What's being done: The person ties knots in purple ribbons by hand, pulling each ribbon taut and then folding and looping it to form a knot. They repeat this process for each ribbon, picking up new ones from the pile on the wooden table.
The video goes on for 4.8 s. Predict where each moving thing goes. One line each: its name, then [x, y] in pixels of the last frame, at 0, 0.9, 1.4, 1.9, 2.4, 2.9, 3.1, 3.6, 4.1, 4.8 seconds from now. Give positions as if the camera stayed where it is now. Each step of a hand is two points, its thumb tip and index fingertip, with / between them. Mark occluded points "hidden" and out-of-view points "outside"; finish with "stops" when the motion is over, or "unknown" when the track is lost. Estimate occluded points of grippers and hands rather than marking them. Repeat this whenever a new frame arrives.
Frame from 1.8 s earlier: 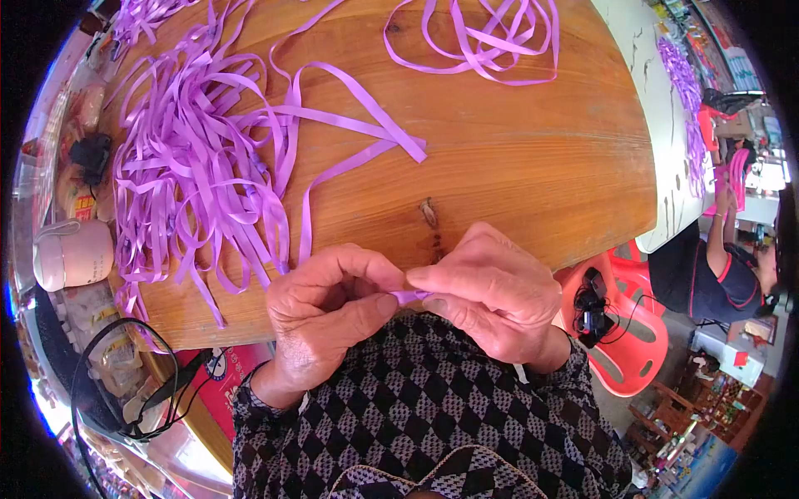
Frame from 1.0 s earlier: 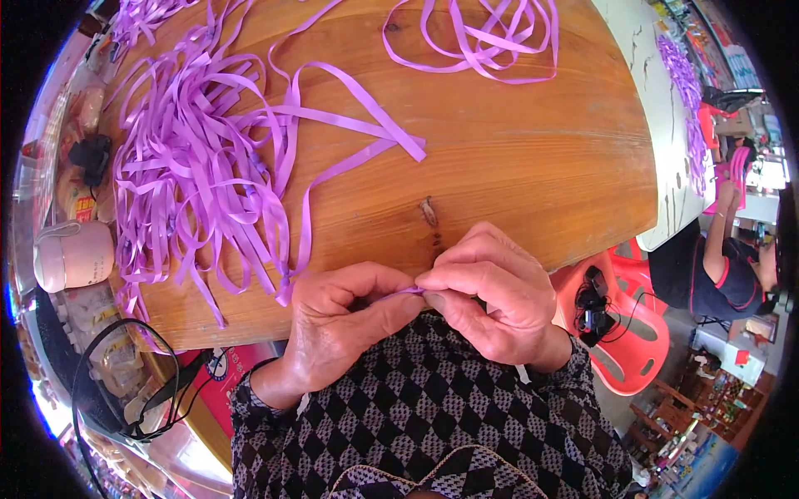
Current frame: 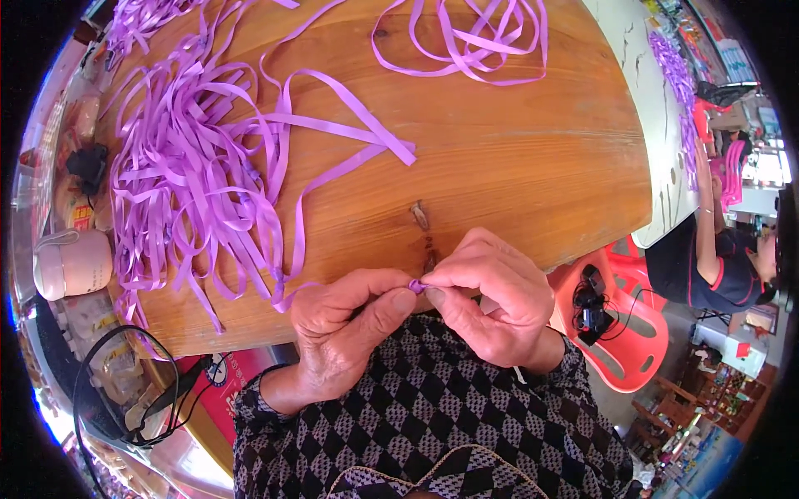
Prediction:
purple ribbon with plastic clasp ends: [415, 286] [422, 300] [413, 313] [405, 297] [413, 285] [395, 298] [399, 302] [413, 309] [410, 295] [408, 287]
left hand: [406, 297]/[408, 285] [410, 303]/[416, 299] [390, 315]/[390, 313] [382, 304]/[379, 300] [392, 308]/[385, 299] [414, 321]/[421, 287] [416, 315]/[416, 295] [412, 301]/[408, 288] [403, 299]/[405, 296] [405, 295]/[403, 284]
right hand: [439, 286]/[437, 279] [416, 325]/[414, 280] [443, 313]/[455, 312] [466, 272]/[462, 244] [452, 261]/[462, 253] [423, 297]/[437, 286] [415, 299]/[431, 285] [418, 289]/[414, 279] [422, 306]/[428, 276] [430, 287]/[438, 278]

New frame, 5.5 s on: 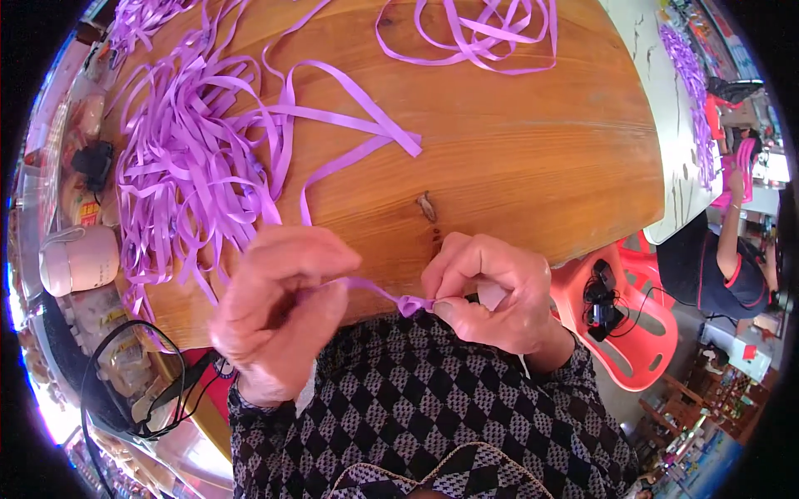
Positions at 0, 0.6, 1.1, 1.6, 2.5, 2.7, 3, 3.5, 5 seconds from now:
purple ribbon with plastic clasp ends: [385, 294] [412, 296] [428, 294] [417, 297] [409, 297] [407, 294] [398, 288] [433, 294] [425, 317]
left hand: [321, 286]/[305, 267] [418, 326]/[399, 273] [412, 295]/[409, 284] [406, 298]/[411, 290] [395, 287]/[397, 284] [381, 290]/[378, 282] [408, 298]/[400, 239] [422, 291]/[423, 291] [412, 319]/[409, 317]
right hand: [444, 310]/[448, 299] [448, 305]/[456, 298] [432, 308]/[441, 268] [426, 305]/[432, 279] [428, 301]/[440, 287] [435, 299]/[448, 286] [424, 298]/[431, 284] [431, 298]/[442, 281] [444, 307]/[451, 305]

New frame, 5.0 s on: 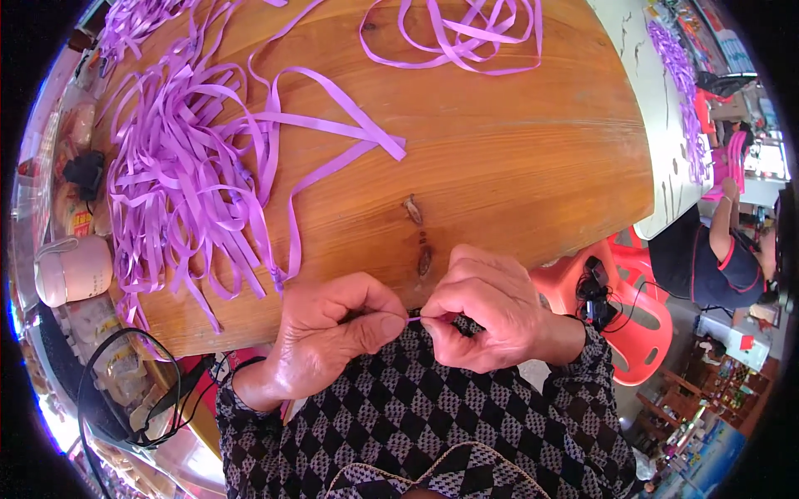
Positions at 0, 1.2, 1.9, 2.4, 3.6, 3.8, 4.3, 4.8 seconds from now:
purple ribbon with plastic clasp ends: [413, 319] [399, 277] [407, 219] [392, 178] [412, 271] [410, 271] [405, 271] [401, 265]
left hand: [400, 322]/[398, 320] [374, 292]/[368, 271] [246, 259]/[248, 262] [114, 229]/[124, 242] [391, 282]/[396, 249] [391, 280]/[397, 251] [392, 278]/[401, 254] [384, 272]/[370, 262]
right hand: [432, 309]/[439, 307] [411, 292]/[418, 254] [610, 194]/[612, 192] [654, 184]/[656, 179] [454, 250]/[452, 231] [440, 268]/[441, 250] [429, 253]/[437, 238] [413, 270]/[420, 249]

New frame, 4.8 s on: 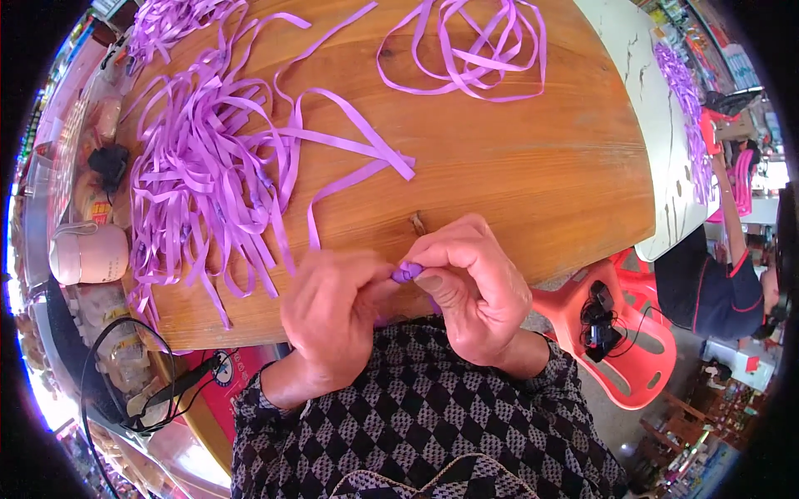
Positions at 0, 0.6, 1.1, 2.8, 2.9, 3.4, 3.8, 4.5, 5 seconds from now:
purple ribbon with plastic clasp ends: [407, 272] [372, 305] [382, 253] [408, 277] [407, 277] [411, 285] [409, 282] [409, 282] [403, 273]
left hand: [391, 279]/[379, 267] [353, 256]/[362, 249] [374, 253]/[381, 255] [385, 264]/[398, 265] [389, 272]/[401, 269] [399, 292]/[397, 273] [400, 290]/[400, 269] [403, 290]/[402, 271] [397, 282]/[394, 264]
right hand: [417, 276]/[425, 258] [415, 266]/[415, 263] [429, 274]/[432, 267] [427, 286]/[429, 273] [428, 285]/[430, 271] [430, 292]/[431, 279] [425, 289]/[427, 276] [426, 288]/[427, 274] [417, 280]/[420, 265]

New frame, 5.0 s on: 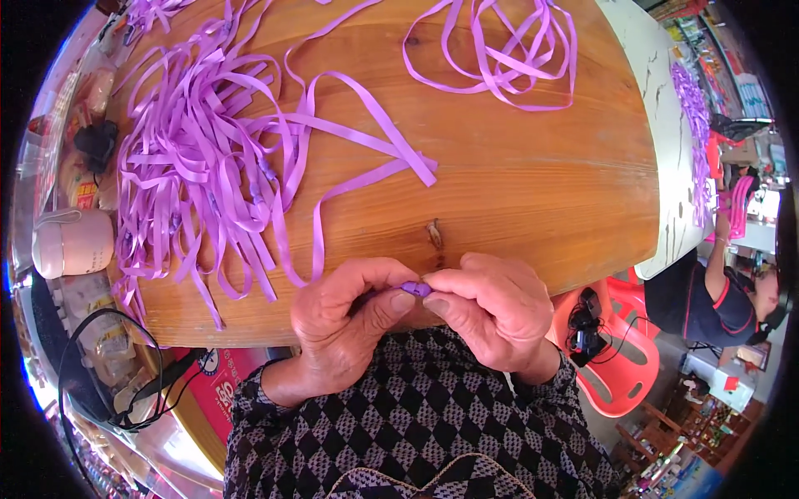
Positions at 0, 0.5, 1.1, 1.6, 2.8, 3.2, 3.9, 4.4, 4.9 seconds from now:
left hand: [409, 297]/[405, 276] [407, 293]/[410, 274] [405, 286]/[396, 263] [402, 295]/[396, 270] [407, 303]/[407, 279] [412, 304]/[413, 280] [411, 300]/[410, 281] stops

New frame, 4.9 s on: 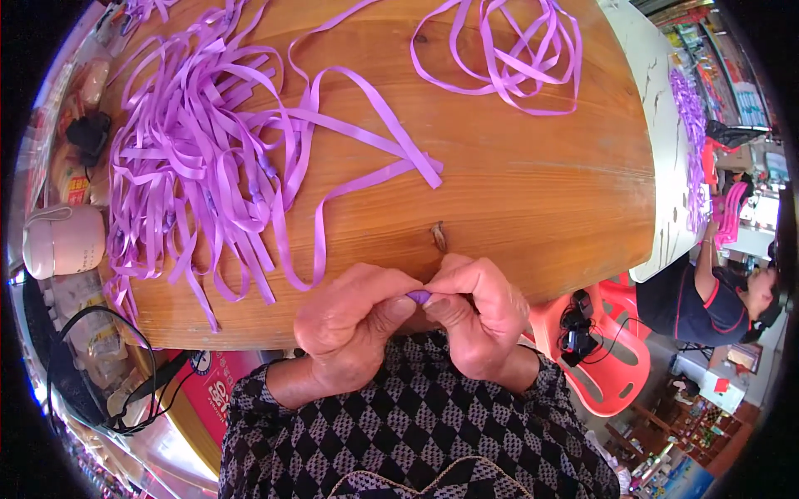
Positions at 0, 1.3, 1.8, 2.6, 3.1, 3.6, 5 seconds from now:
purple ribbon with plastic clasp ends: [419, 297] [420, 293] [421, 293] [405, 302] [410, 321] [410, 318] [414, 327]
left hand: [414, 302]/[412, 288] [414, 297]/[414, 277] [415, 301]/[413, 281] [422, 310]/[405, 288] [433, 325]/[419, 305] [397, 316]/[410, 295] [398, 319]/[415, 309]
right hand: [422, 296]/[433, 293] [441, 291]/[436, 293] [441, 286]/[437, 287] unknown

